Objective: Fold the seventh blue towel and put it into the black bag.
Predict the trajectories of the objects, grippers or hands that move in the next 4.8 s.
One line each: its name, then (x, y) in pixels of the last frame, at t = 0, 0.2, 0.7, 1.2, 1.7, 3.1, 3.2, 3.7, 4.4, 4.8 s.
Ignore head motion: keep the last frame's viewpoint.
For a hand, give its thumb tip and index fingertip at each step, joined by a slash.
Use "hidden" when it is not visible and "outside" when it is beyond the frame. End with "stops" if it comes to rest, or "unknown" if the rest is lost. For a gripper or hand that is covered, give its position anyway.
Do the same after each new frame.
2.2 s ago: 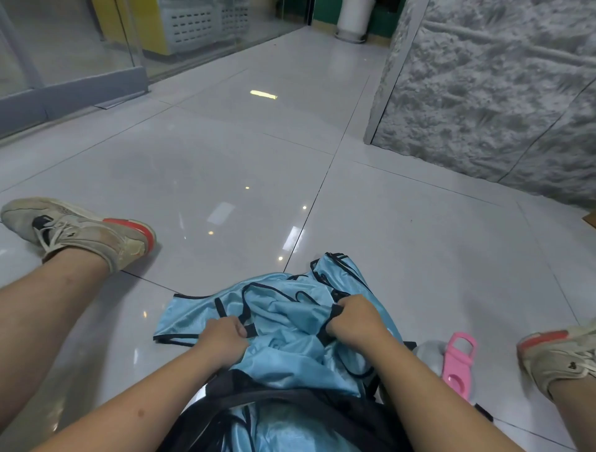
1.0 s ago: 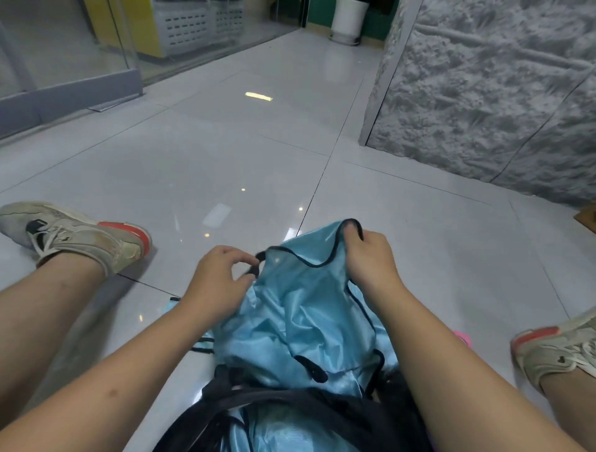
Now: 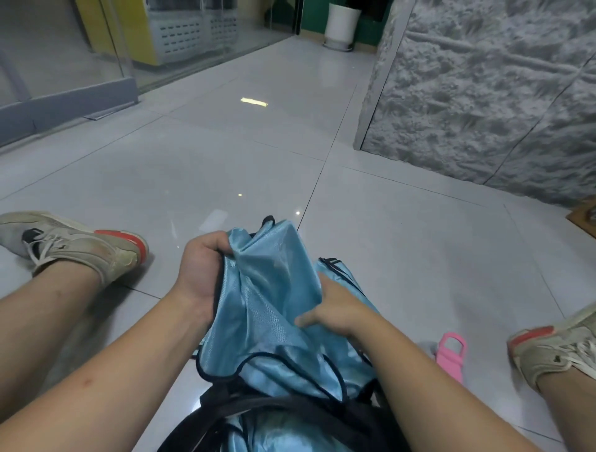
light blue vest with black trim: (270, 312) (269, 303) (282, 326) (283, 358) (263, 336) (263, 336) (262, 340) (267, 329) (261, 317) (288, 290)
left hand: (244, 252)/(237, 246) (230, 210)/(251, 226) (232, 320)/(234, 308) (288, 294)/(283, 317) (242, 275)/(252, 266) (253, 257)/(235, 250) (248, 267)/(229, 247) (236, 323)/(219, 311) (237, 277)/(235, 270) (240, 155)/(235, 144)
right hand: (297, 325)/(295, 279) (303, 295)/(305, 300) (332, 268)/(317, 240) (296, 372)/(262, 351) (296, 321)/(312, 348) (332, 334)/(333, 334) (320, 324)/(324, 316) (335, 296)/(320, 268) (351, 253)/(343, 227) (396, 147)/(406, 73)

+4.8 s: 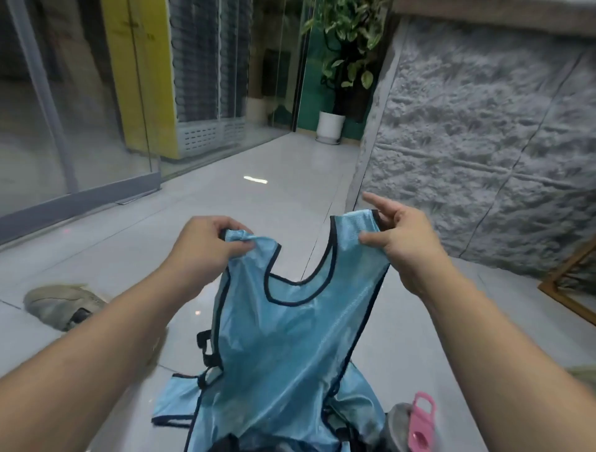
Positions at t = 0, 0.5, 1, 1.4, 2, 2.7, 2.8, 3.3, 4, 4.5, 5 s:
light blue vest with black trim: (284, 345) (316, 281) (312, 301) (306, 304) (315, 320) (330, 310) (333, 307) (342, 281) (313, 258) (312, 306) (303, 298)
left hand: (254, 247)/(251, 241) (250, 101)/(248, 94) (281, 172)/(276, 168) (311, 175)/(304, 170) (323, 177)/(321, 172) (304, 244)/(324, 231) (316, 277)/(341, 250) (325, 241)/(312, 237) (329, 203)/(316, 206) (333, 213)/(341, 228) (287, 184)/(302, 205)
right hand: (357, 242)/(359, 198) (464, 129)/(486, 75) (381, 193)/(382, 161) (341, 214)/(325, 175) (307, 214)/(335, 154) (382, 208)/(369, 164) (383, 206)/(373, 160) (430, 170)/(435, 117) (427, 159)/(435, 118) (365, 226)/(369, 217) (390, 229)/(323, 257)

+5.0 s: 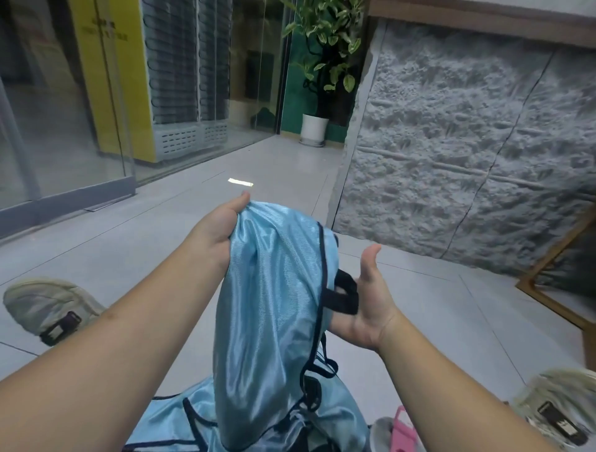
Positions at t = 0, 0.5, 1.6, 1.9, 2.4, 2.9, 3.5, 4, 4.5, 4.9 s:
light blue vest with black trim: (275, 317) (294, 323) (284, 321) (293, 309) (301, 335) (292, 316) (283, 318) (296, 305) (290, 296) (278, 314)
left hand: (256, 195)/(273, 216) (232, 214)/(279, 240) (276, 263)/(275, 237) (262, 257)/(251, 259) (255, 230)/(280, 256) (273, 269)/(285, 271) (263, 273)/(276, 279) (273, 297)/(270, 267) (256, 283)/(253, 278) (263, 282)/(268, 277)
right hand: (363, 241)/(296, 271) (316, 255)/(303, 252) (327, 277)/(330, 265) (331, 276)/(340, 273) (341, 257)/(338, 254) (362, 236)/(338, 258) (320, 290)/(325, 261) (331, 258)/(355, 228) (330, 279)/(341, 227) (332, 311)/(330, 304)

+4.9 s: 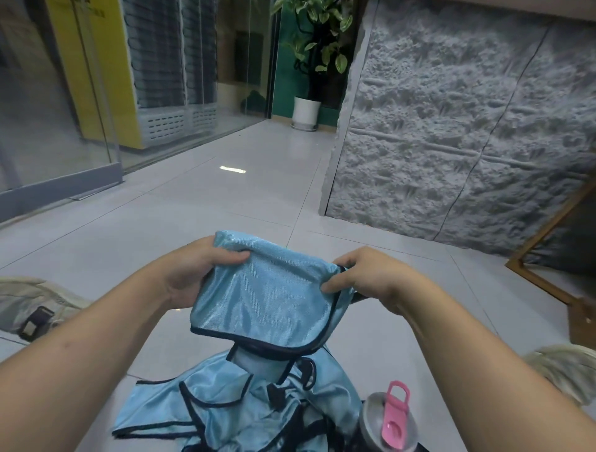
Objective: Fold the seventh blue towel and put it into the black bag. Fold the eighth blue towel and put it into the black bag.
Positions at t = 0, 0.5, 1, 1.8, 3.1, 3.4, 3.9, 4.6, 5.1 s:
light blue vest with black trim: (270, 296) (273, 322) (261, 379) outside outside outside outside outside outside
light blue vest with black trim: (317, 390) (317, 390) (317, 390) (317, 390) (317, 390) (317, 390) (317, 390) (317, 390) (290, 361)
left hand: (254, 264)/(259, 259) (243, 282)/(252, 285) (228, 339)/(235, 342) outside outside outside outside (275, 406)/(282, 395) (277, 391)/(269, 368)
right hand: (324, 292)/(323, 285) (318, 301)/(311, 294) (324, 384)/(313, 369) outside outside outside outside (280, 390)/(277, 394) (309, 395)/(314, 382)

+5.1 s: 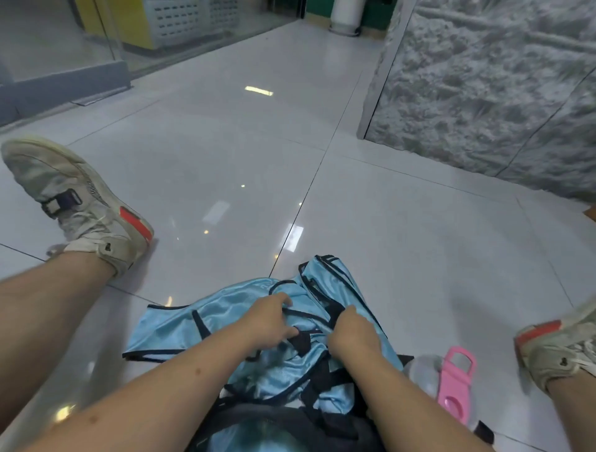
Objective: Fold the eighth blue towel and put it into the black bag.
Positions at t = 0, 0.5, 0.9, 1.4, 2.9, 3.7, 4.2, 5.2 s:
light blue vest with black trim: (321, 312) (319, 311) (295, 297) (304, 301) (299, 253) (286, 232) (302, 251) (297, 227)
left hand: (299, 332)/(292, 306) (302, 277)/(291, 310) (275, 274)/(273, 285) (294, 279)/(311, 265) (284, 119)/(317, 147) (286, 186)/(309, 168) (275, 191)/(275, 179) (247, 172)/(235, 171)
right hand: (336, 339)/(342, 325) (282, 329)/(283, 329) (270, 316)/(275, 310) (306, 282)/(307, 275) (401, 114)/(362, 145) (418, 185)/(387, 167) (356, 190)/(372, 165) (372, 188)/(380, 156)

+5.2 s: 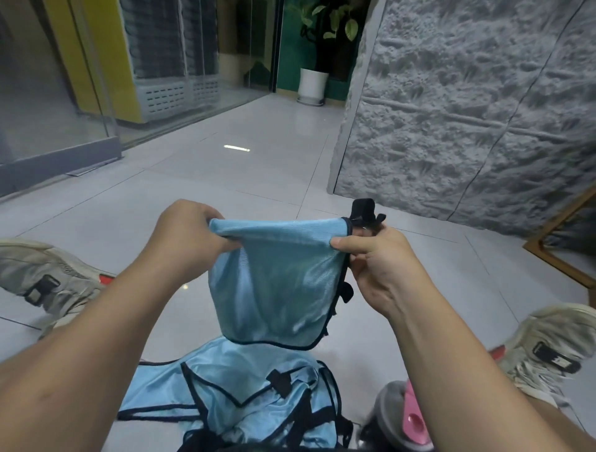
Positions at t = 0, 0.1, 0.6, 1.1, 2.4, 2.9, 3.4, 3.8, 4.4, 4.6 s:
light blue vest with black trim: (277, 280) (280, 276) (270, 282) (255, 318) (274, 318) (276, 316) (287, 356) (277, 424) outside outside
left hand: (237, 239)/(229, 240) (239, 238)/(225, 242) (241, 229)/(256, 228) (237, 234)/(251, 252) (254, 307)/(256, 271) (247, 299)/(234, 299) (240, 302)/(250, 308) (225, 361)/(235, 363) outside outside
right hand: (330, 247)/(334, 224) (334, 249)/(337, 226) (345, 225)/(334, 219) (306, 288)/(316, 235) (309, 298)/(316, 265) (319, 307)/(322, 307) (329, 307)/(324, 309) (324, 406)/(314, 390) outside outside

